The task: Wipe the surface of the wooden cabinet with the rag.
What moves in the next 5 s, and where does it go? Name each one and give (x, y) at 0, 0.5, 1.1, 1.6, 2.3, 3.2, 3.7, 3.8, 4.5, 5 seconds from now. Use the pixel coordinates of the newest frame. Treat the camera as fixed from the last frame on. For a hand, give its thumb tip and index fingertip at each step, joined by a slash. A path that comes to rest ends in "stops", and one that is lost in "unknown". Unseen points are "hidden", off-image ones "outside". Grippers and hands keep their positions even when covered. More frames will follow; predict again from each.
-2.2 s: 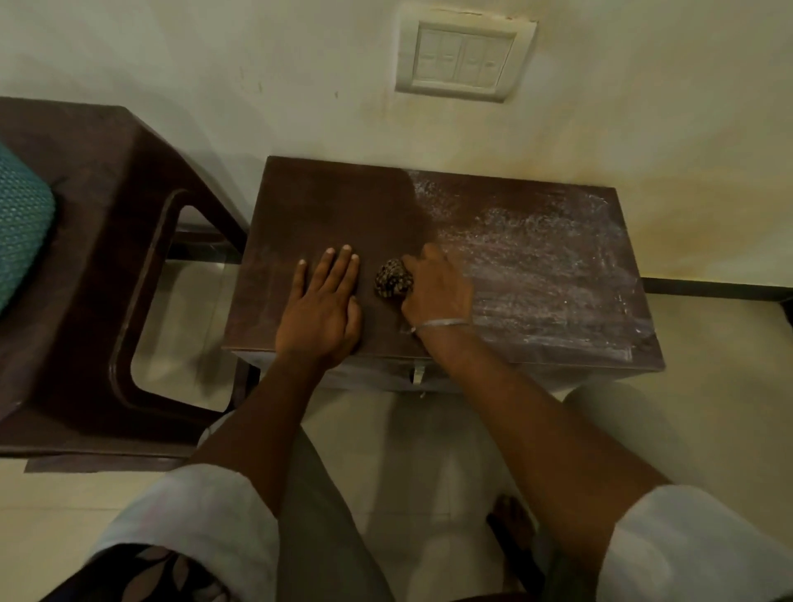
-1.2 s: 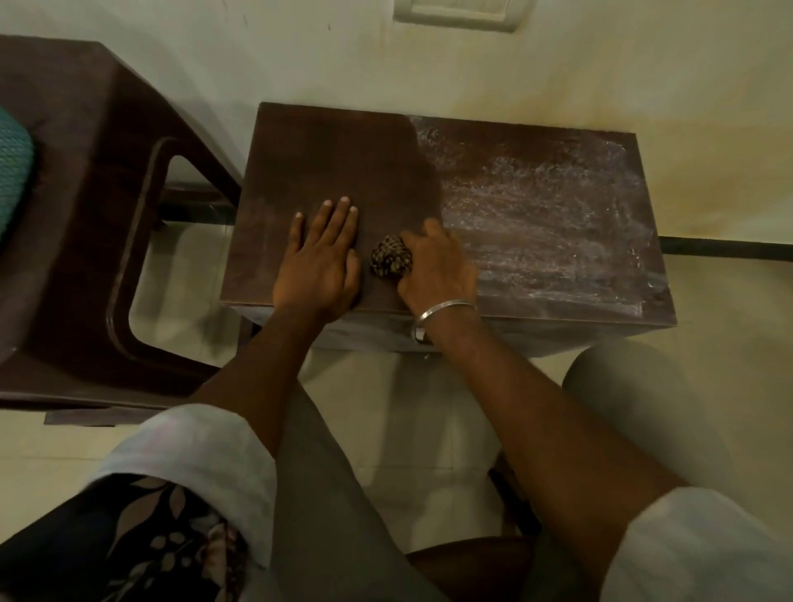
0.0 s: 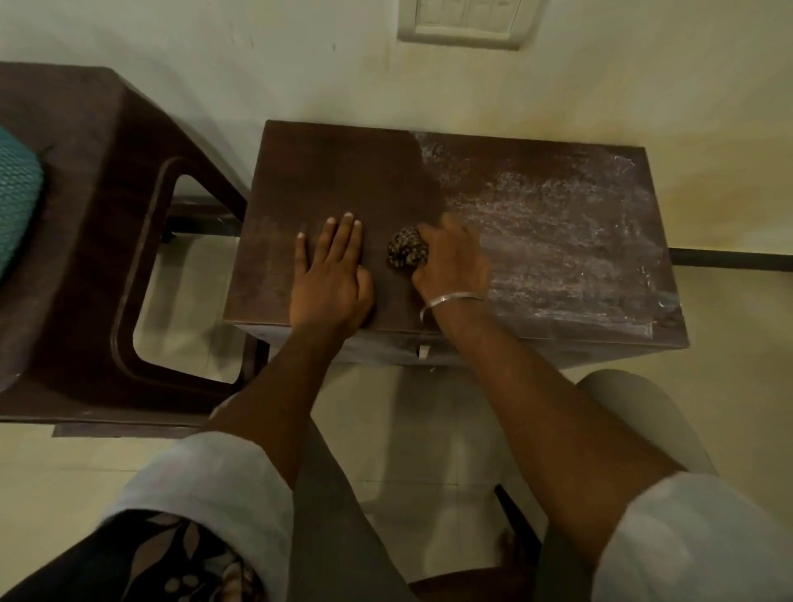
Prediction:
dark checkered rag: (408, 248) (412, 219) (412, 157) (423, 132) (438, 137) (446, 183) (452, 215) (452, 212) (453, 245) (457, 247)
left hand: (362, 264)/(354, 221) (375, 270)/(372, 227) (376, 269)/(374, 227) (376, 267)/(374, 226) (374, 267)/(372, 226) (374, 266)/(374, 225) (373, 265)/(374, 226) (376, 266)/(375, 226) (420, 284)/(405, 233) (420, 283)/(406, 234)
right hand: (431, 264)/(421, 230) (436, 230)/(426, 194) (434, 170)/(428, 139) (443, 146)/(440, 124) (455, 149)/(450, 126) (463, 195)/(456, 166) (466, 229)/(463, 194) (467, 225)/(463, 191) (471, 255)/(463, 223) (474, 255)/(463, 226)

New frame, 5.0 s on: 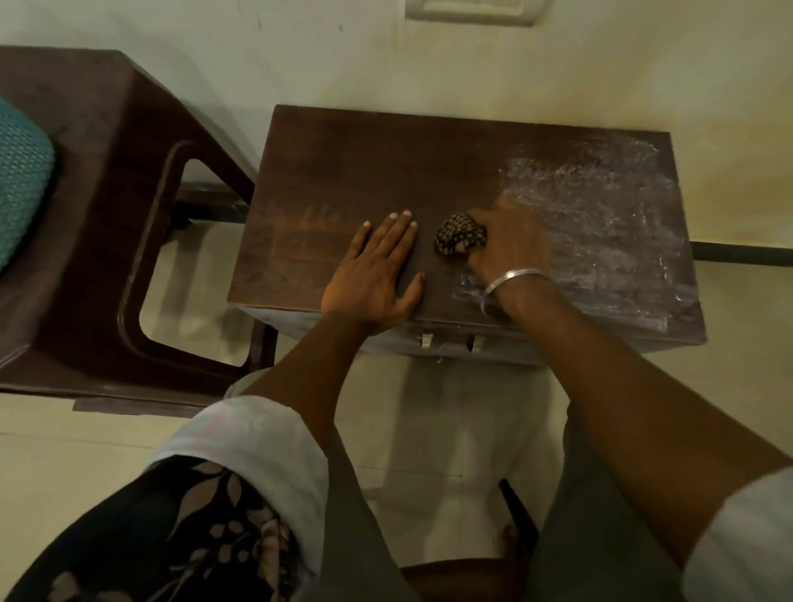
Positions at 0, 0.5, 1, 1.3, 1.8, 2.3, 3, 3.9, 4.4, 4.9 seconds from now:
dark checkered rag: (460, 236) (453, 245) (445, 272) (440, 281) (456, 296) (478, 301) (496, 286) (492, 258) (489, 228) (484, 204)
left hand: (420, 272)/(408, 222) (419, 271)/(408, 220) (413, 267)/(409, 222) (410, 266)/(408, 223) (408, 264)/(408, 225) (417, 261)/(409, 216) (462, 276)/(466, 233) (465, 277)/(466, 230) (463, 278)/(460, 226) (463, 277)/(454, 223)
right hand: (477, 245)/(466, 214) (469, 261)/(460, 227) (463, 289)/(455, 251) (458, 297)/(450, 263) (483, 312)/(469, 267) (501, 317)/(492, 280) (515, 302)/(508, 263) (513, 269)/(506, 239) (508, 235)/(501, 208) (497, 211)/(498, 187)

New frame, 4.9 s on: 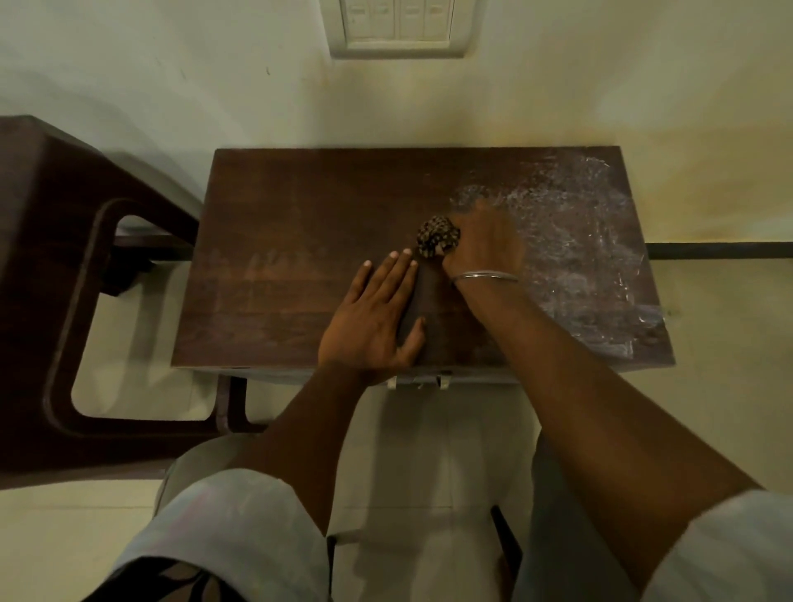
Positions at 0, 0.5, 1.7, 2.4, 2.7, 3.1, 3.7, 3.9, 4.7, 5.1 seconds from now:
dark checkered rag: (437, 237) (438, 230) (446, 172) (450, 167) (451, 152) (450, 157) (463, 190) (459, 167) (467, 184) (469, 206)
right hand: (451, 244)/(450, 219) (453, 236)/(450, 212) (460, 178)/(456, 155) (462, 179)/(459, 149) (462, 167)/(458, 139) (464, 168)/(461, 144) (476, 199)/(469, 168) (468, 180)/(470, 160) (470, 195)/(470, 166) (471, 217)/(471, 187)

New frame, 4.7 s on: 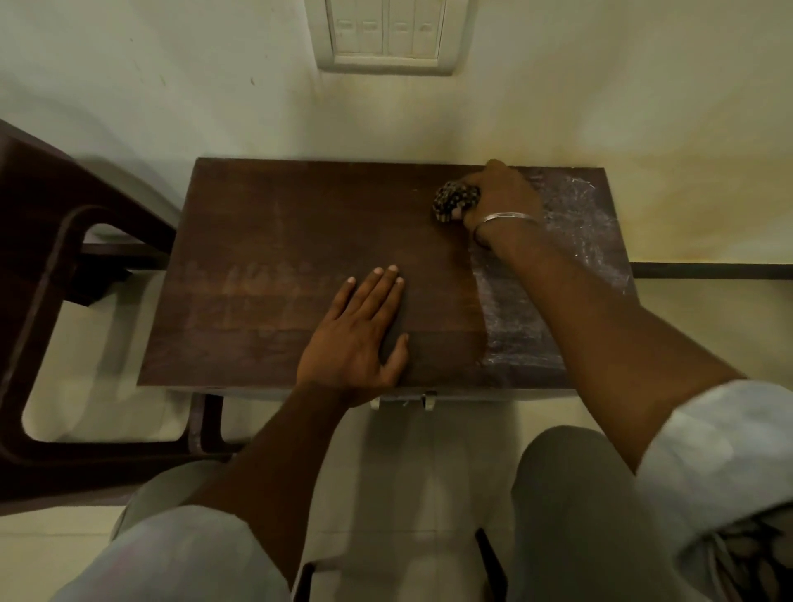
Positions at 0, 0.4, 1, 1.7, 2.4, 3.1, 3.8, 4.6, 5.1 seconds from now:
dark checkered rag: (455, 201) (456, 223) (464, 274) (464, 295) (469, 325) (475, 336) (485, 352) (497, 305) (497, 301)
left hand: (404, 333)/(396, 276) (405, 333)/(395, 276) (405, 334)/(396, 276) (405, 332)/(396, 277) (404, 334)/(395, 277) (405, 333)/(397, 277) (459, 346)/(457, 292) stops
right hand: (457, 211)/(457, 183) (458, 235)/(458, 204) (472, 283)/(463, 250) (473, 305)/(466, 267) (478, 339)/(471, 297) (482, 352)/(481, 309) (495, 362)/(491, 333) (497, 317)/(506, 285) (502, 313)/(511, 284)

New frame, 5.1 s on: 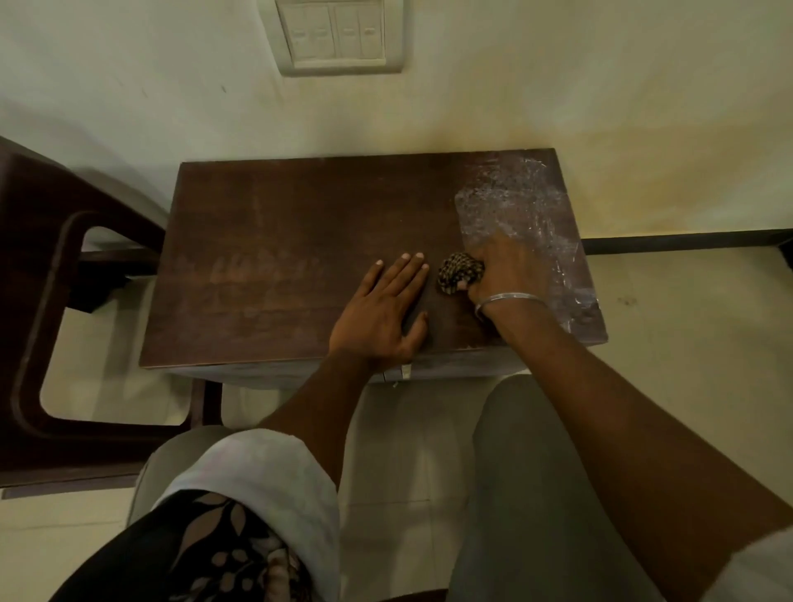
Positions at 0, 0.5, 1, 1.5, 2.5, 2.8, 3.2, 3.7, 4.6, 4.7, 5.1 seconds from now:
dark checkered rag: (458, 273) (457, 255) (454, 228) (446, 190) (454, 158) (463, 172) (470, 166) (474, 166) (488, 208) (481, 200) (486, 216)
right hand: (463, 283)/(470, 257) (456, 265)/(464, 238) (451, 239)/(462, 211) (448, 195)/(457, 178) (457, 159)/(466, 148) (466, 178)/(469, 158) (474, 172)/(489, 150) (474, 176)/(488, 156) (491, 220)/(496, 186) (483, 209)/(485, 184) (487, 225)/(488, 200)

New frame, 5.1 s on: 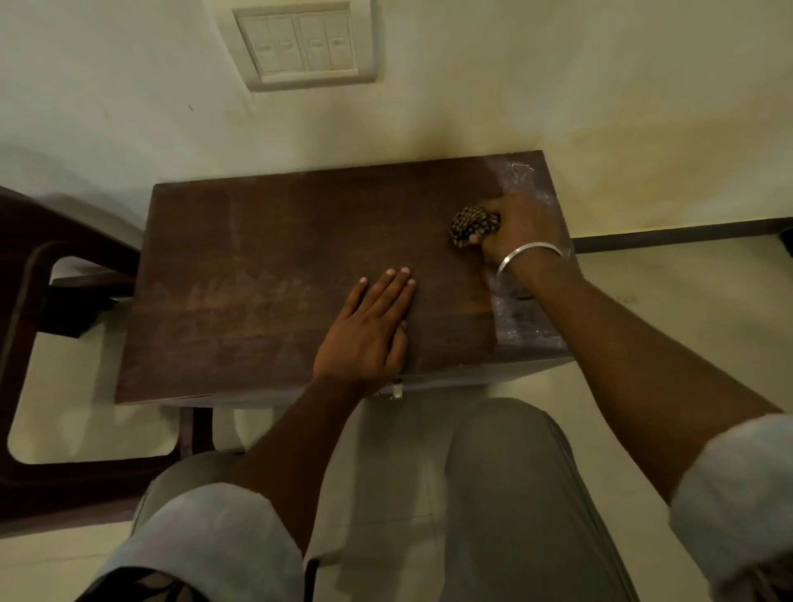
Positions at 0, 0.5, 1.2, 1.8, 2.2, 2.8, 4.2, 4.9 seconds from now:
dark checkered rag: (473, 226) (475, 229) (487, 274) (488, 290) (487, 309) (501, 356) (515, 273) (505, 253)
left hand: (403, 321)/(408, 279) (403, 323)/(409, 281) (403, 323)/(409, 282) (403, 325)/(411, 286) (401, 327)/(409, 287) (400, 326)/(405, 287) (431, 331)/(429, 282) (431, 331)/(429, 281)
right hand: (475, 235)/(474, 209) (479, 238)/(475, 213) (493, 285)/(485, 258) (498, 307)/(492, 271) (496, 326)/(492, 288) (501, 369)/(498, 334) (514, 290)/(525, 258) (510, 261)/(518, 236)

